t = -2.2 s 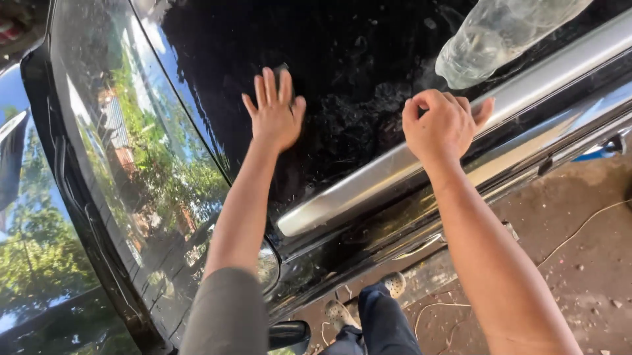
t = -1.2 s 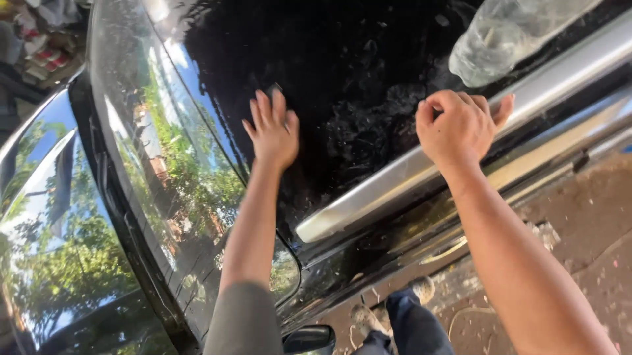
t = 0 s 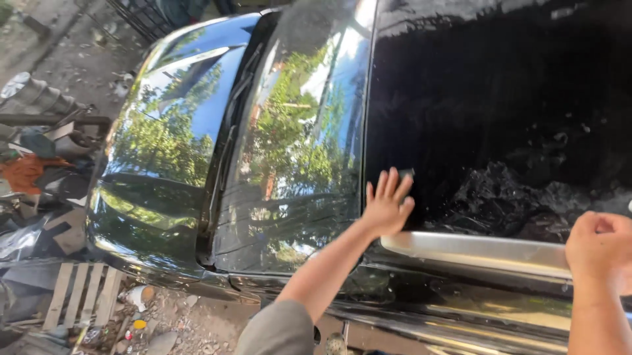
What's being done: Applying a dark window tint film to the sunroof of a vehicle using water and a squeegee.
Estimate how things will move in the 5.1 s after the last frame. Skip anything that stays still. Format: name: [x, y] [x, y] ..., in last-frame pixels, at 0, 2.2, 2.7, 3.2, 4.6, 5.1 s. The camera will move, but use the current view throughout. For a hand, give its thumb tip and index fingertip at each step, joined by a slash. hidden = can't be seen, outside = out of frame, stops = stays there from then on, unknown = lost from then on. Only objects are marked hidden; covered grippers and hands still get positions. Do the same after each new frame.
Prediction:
small grey-green sheet (sandpaper or squeegee): [405, 179] [398, 198] [398, 194] [396, 197] stops
left hand: [411, 200]/[408, 175] [405, 213]/[400, 197] [405, 210]/[400, 195] [402, 212]/[397, 197] stops

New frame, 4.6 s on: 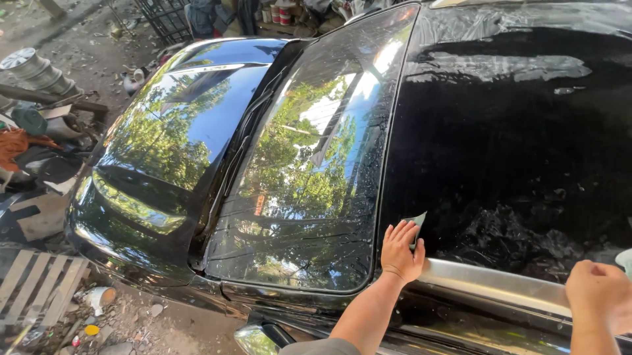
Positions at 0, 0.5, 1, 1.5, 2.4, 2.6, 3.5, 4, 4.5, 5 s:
small grey-green sheet (sandpaper or squeegee): [416, 225] [416, 225] [414, 224] [417, 224] [415, 224] [418, 222] [415, 225] [415, 236] [444, 202] [454, 229]
left hand: [420, 240]/[418, 226] [420, 239]/[418, 226] [418, 240]/[415, 226] [420, 239]/[417, 225] [420, 241]/[416, 226] [422, 238]/[418, 224] [418, 242]/[415, 227] [404, 250]/[417, 232] [441, 235]/[446, 199] [452, 245]/[467, 219]
right hand: [590, 275]/[584, 273] [587, 274]/[581, 273] [582, 266]/[578, 274] [585, 272]/[579, 271] [584, 272]/[580, 275] [590, 271]/[587, 273] [584, 268]/[581, 273] [587, 273]/[580, 280] [585, 275]/[578, 283] [581, 274]/[573, 284]

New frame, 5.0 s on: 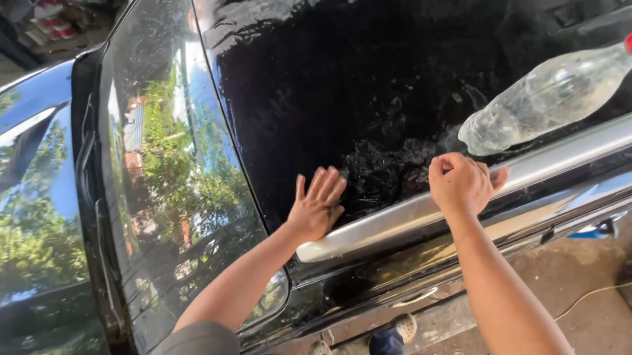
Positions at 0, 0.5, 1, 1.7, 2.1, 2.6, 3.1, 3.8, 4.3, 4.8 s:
small grey-green sheet (sandpaper or squeegee): [333, 187] [324, 145] [323, 148] [351, 181] [345, 179] [353, 173] [349, 177] [353, 190] [341, 187] [414, 141]
clear plastic bottle with red cap: [548, 99] [548, 99] [548, 99] [548, 99] [548, 99] [548, 99] [548, 99] [580, 101] outside outside
left hand: [340, 202]/[338, 171] [334, 168]/[322, 138] [334, 163]/[323, 143] [360, 187]/[343, 173] [356, 185]/[342, 173] [364, 181]/[351, 172] [358, 185]/[348, 178] [362, 199]/[356, 202] [349, 196]/[345, 199] [437, 153]/[419, 148]
right hand: [439, 159]/[439, 170] [434, 161]/[435, 172] [431, 165]/[431, 174] [419, 157]/[418, 163] [411, 175]/[413, 169] unknown

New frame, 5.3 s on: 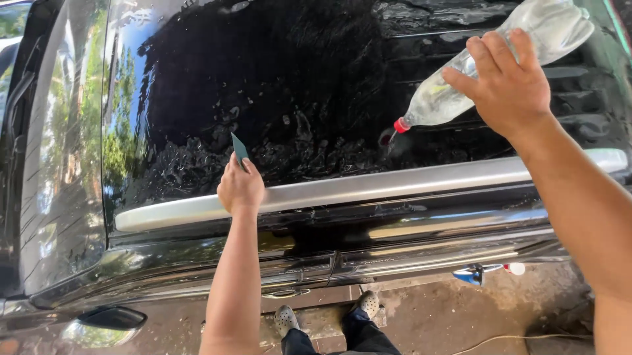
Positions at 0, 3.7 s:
small grey-green sheet (sandpaper or squeegee): [239, 149] [305, 153]
left hand: [244, 158]/[241, 156] [311, 189]/[330, 165]

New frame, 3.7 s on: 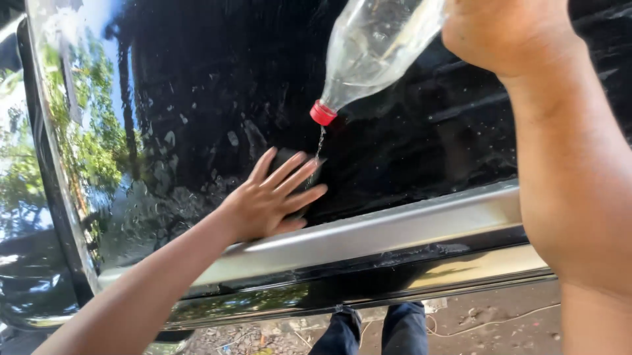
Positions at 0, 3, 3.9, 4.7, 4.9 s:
small grey-green sheet (sandpaper or squeegee): [293, 170] [295, 150] [292, 102] [443, 9] outside
clear plastic bottle with red cap: hidden outside outside [270, 28] [262, 33]
left hand: [311, 217]/[330, 179] [307, 170]/[307, 126] [386, 75]/outside [254, 37]/outside [256, 36]/outside

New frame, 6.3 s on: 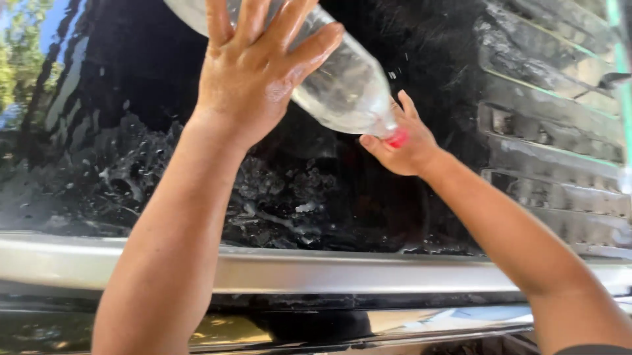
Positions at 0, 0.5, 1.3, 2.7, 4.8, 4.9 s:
small grey-green sheet (sandpaper or squeegee): [402, 141] [353, 143] [403, 79] hidden [346, 67] hidden
clear plastic bottle with red cap: [291, 51] [286, 34] [273, 36] [261, 54] [260, 56] [258, 71]
left hand: [294, 63]/[317, 44] [298, 60]/[317, 48] [302, 61]/[317, 47] [263, 57]/[283, 51] [211, 59]/[251, 33] [218, 64]/[266, 39]
right hand: [365, 146]/[372, 104] [361, 178]/[361, 134] [395, 132]/[409, 91] [341, 167]/[333, 126] [349, 112]/[348, 72] [337, 158]/[327, 119]

